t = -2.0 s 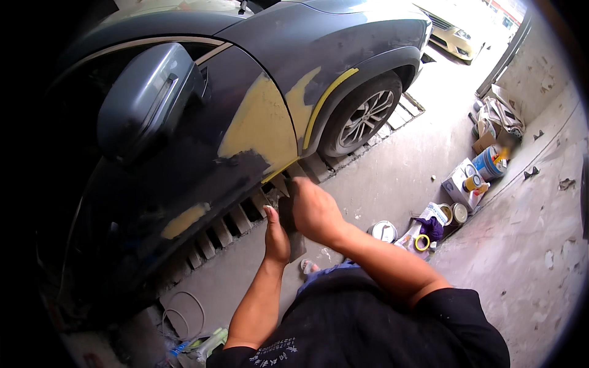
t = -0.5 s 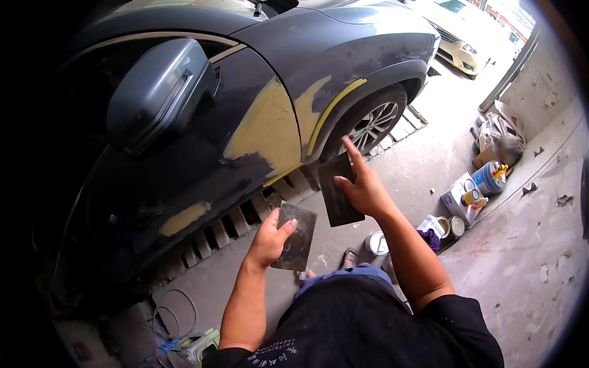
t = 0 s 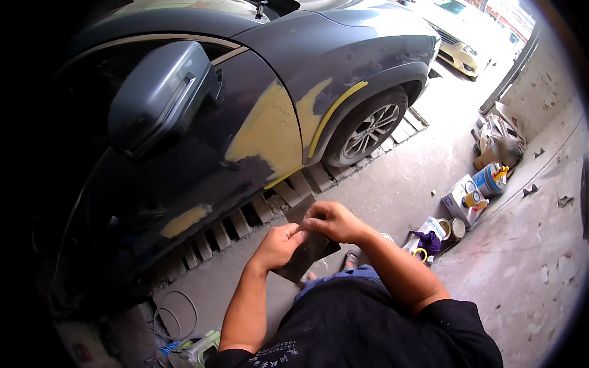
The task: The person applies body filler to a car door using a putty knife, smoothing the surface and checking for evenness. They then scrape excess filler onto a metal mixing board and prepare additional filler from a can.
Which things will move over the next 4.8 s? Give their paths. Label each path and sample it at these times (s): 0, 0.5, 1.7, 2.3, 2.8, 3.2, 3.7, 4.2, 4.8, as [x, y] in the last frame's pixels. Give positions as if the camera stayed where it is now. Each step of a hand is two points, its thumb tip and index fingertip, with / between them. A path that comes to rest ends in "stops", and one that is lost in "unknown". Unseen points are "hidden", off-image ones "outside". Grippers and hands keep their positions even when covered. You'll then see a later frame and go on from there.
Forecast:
smudged metal filler spreader: [313, 225] [321, 225] [315, 231] [320, 249] [330, 224] [312, 235] [318, 208] [338, 188] [306, 193]
dark rectangular metal mixing plate: [298, 256] [295, 255] [289, 269] [280, 257] [275, 268] [292, 261] [306, 234] [312, 219] hidden
left hand: [306, 232]/[304, 240] [303, 237]/[297, 246] [309, 241]/[304, 247] [299, 229]/[299, 223] [293, 245]/[292, 249] [299, 231]/[300, 229] [294, 213]/[295, 218] [305, 209]/[305, 214] [300, 198]/[299, 200]
right hand: [306, 222]/[308, 221] [313, 213]/[316, 217] [312, 227]/[315, 199] [314, 248]/[311, 230] [322, 220]/[328, 209] [313, 221]/[320, 214] [321, 243]/[320, 228] [342, 188]/[339, 187] [308, 192]/[307, 185]

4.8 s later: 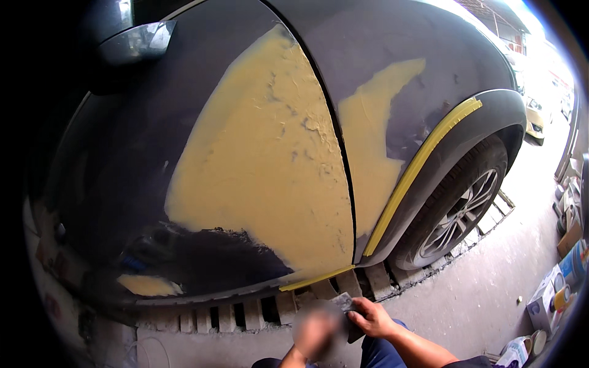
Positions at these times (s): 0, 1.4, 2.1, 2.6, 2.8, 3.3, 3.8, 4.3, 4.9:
smudged metal filler spreader: [348, 316] [366, 198] [330, 129] [327, 132] [329, 184] [324, 315] [318, 329] stops
left hand: [335, 322]/[332, 323] [324, 319]/[329, 320] [328, 320]/[331, 320] [330, 319]/[334, 320] [327, 318]/[328, 318] [300, 315]/[301, 313] [295, 315]/[297, 318] stops
right hand: [351, 316]/[353, 302] [384, 212]/[379, 187] [348, 138]/[350, 108] [346, 146]/[346, 116] [351, 203]/[347, 171] [338, 317]/[333, 302] [323, 225]/[331, 179] [312, 222]/[324, 171] [326, 199]/[339, 148]

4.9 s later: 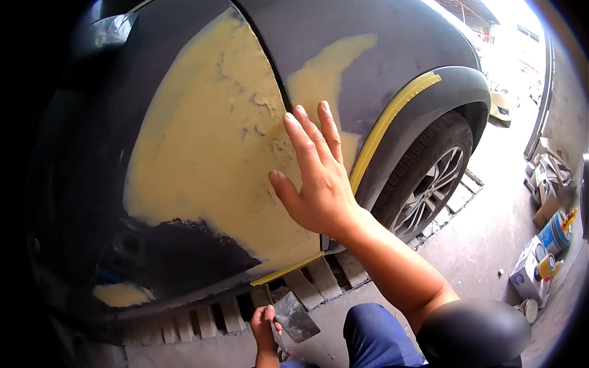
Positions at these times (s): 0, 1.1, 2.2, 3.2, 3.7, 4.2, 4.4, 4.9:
smudged metal filler spreader: [295, 317] [298, 318] [297, 318] [295, 318] [296, 319] [297, 322] [302, 323] [301, 288]
dark rectangular metal mixing plate: [277, 338] [280, 340] [279, 333] [277, 335] [277, 335] [278, 338] [280, 338] [292, 360]
left hand: [268, 305]/[271, 311] [271, 307]/[272, 312] [272, 306]/[273, 312] [269, 305]/[270, 311] [270, 306]/[271, 312] [269, 308]/[272, 313] [274, 309]/[276, 314] [292, 334]/[291, 337]
right hand: [282, 176]/[291, 121] [301, 236]/[293, 205] [293, 263]/[287, 235] [303, 269]/[298, 244] [304, 270]/[301, 244] [311, 289]/[311, 265] [311, 318]/[309, 308] [314, 292]/[314, 291]

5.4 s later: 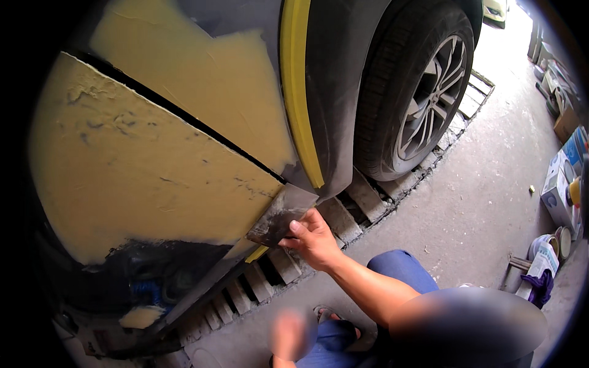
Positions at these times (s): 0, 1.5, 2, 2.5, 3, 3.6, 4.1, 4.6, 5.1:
smudged metal filler spreader: [282, 215] [275, 211] [283, 236] [316, 297] [309, 301] [293, 309] stops
left hand: [296, 315]/[297, 321] [308, 316]/[310, 318] [299, 313]/[301, 315] [292, 301]/[294, 299] [279, 298]/[284, 299] [259, 308]/[267, 310] stops
right hand: [293, 223]/[294, 218] [287, 215]/[287, 213] [295, 239]/[294, 235] [324, 294]/[324, 288] [311, 285]/[299, 264] [275, 255]/[245, 236] [281, 257]/[251, 242] [280, 260]/[251, 245] [282, 255]/[255, 240]

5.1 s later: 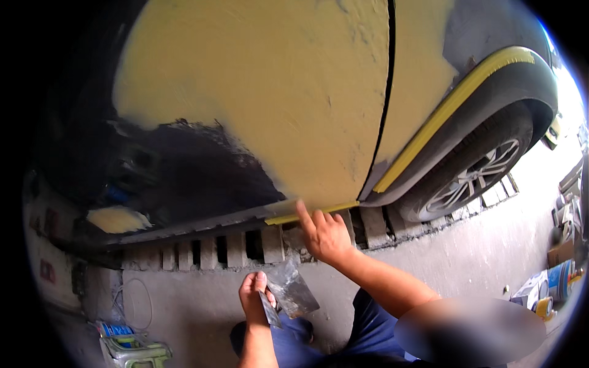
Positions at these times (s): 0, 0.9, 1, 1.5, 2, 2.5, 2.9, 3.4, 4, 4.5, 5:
smudged metal filler spreader: [292, 290] [281, 286] [282, 284] [277, 284] [282, 278] [283, 279] [281, 280] [284, 279] [283, 280] [284, 281] [290, 286]
dark rectangular metal mixing plate: [270, 310] [261, 309] [261, 309] [261, 308] [263, 304] [262, 300] [261, 302] [264, 300] [262, 298] [264, 300] [267, 304]
left hand: [259, 272]/[262, 278] [248, 271]/[252, 274] [247, 272]/[251, 275] [245, 271]/[249, 274] [248, 265]/[252, 271] [248, 266]/[252, 271] [250, 267]/[253, 272] [250, 265]/[255, 269] [252, 264]/[256, 268] [254, 263]/[257, 268] [262, 266]/[265, 269]
right hand: [307, 234]/[295, 207] [275, 220]/[248, 189] [246, 200]/[214, 164] [228, 194]/[199, 156] [240, 217]/[205, 200] [249, 179]/[214, 141] [211, 81]/[202, 4] [214, 100]/[191, 28] [233, 65]/outside [267, 106]/[273, 25] [315, 282]/[312, 263]

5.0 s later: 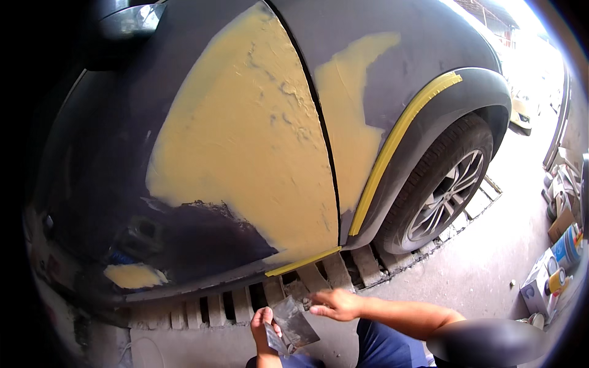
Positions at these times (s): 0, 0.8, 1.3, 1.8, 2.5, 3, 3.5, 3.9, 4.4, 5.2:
smudged metal filler spreader: [294, 323] [412, 284] [446, 293] [452, 306] [484, 304] [458, 309] [457, 295] [475, 292] [466, 304] [485, 286]
dark rectangular metal mixing plate: [276, 340] [362, 330] [413, 296] [443, 270] [461, 293] [460, 271] [461, 262] [461, 265] [457, 266] [457, 278]
left hand: [268, 308]/[271, 311] [381, 306]/[380, 310] [419, 281]/[418, 281] [446, 263]/[445, 255] [466, 281]/[465, 284] [460, 252]/[467, 252] [458, 250]/[470, 255] [458, 249]/[470, 254] [452, 246]/[469, 255] [461, 273]/[459, 261]
right hand: [313, 313]/[310, 300] [416, 287]/[413, 284] [444, 298]/[449, 287] [451, 312]/[457, 301] [488, 301]/[487, 298] [460, 311]/[463, 300] [459, 299]/[477, 284] [473, 296]/[489, 286] [469, 304]/[470, 294] [486, 281]/[484, 274]

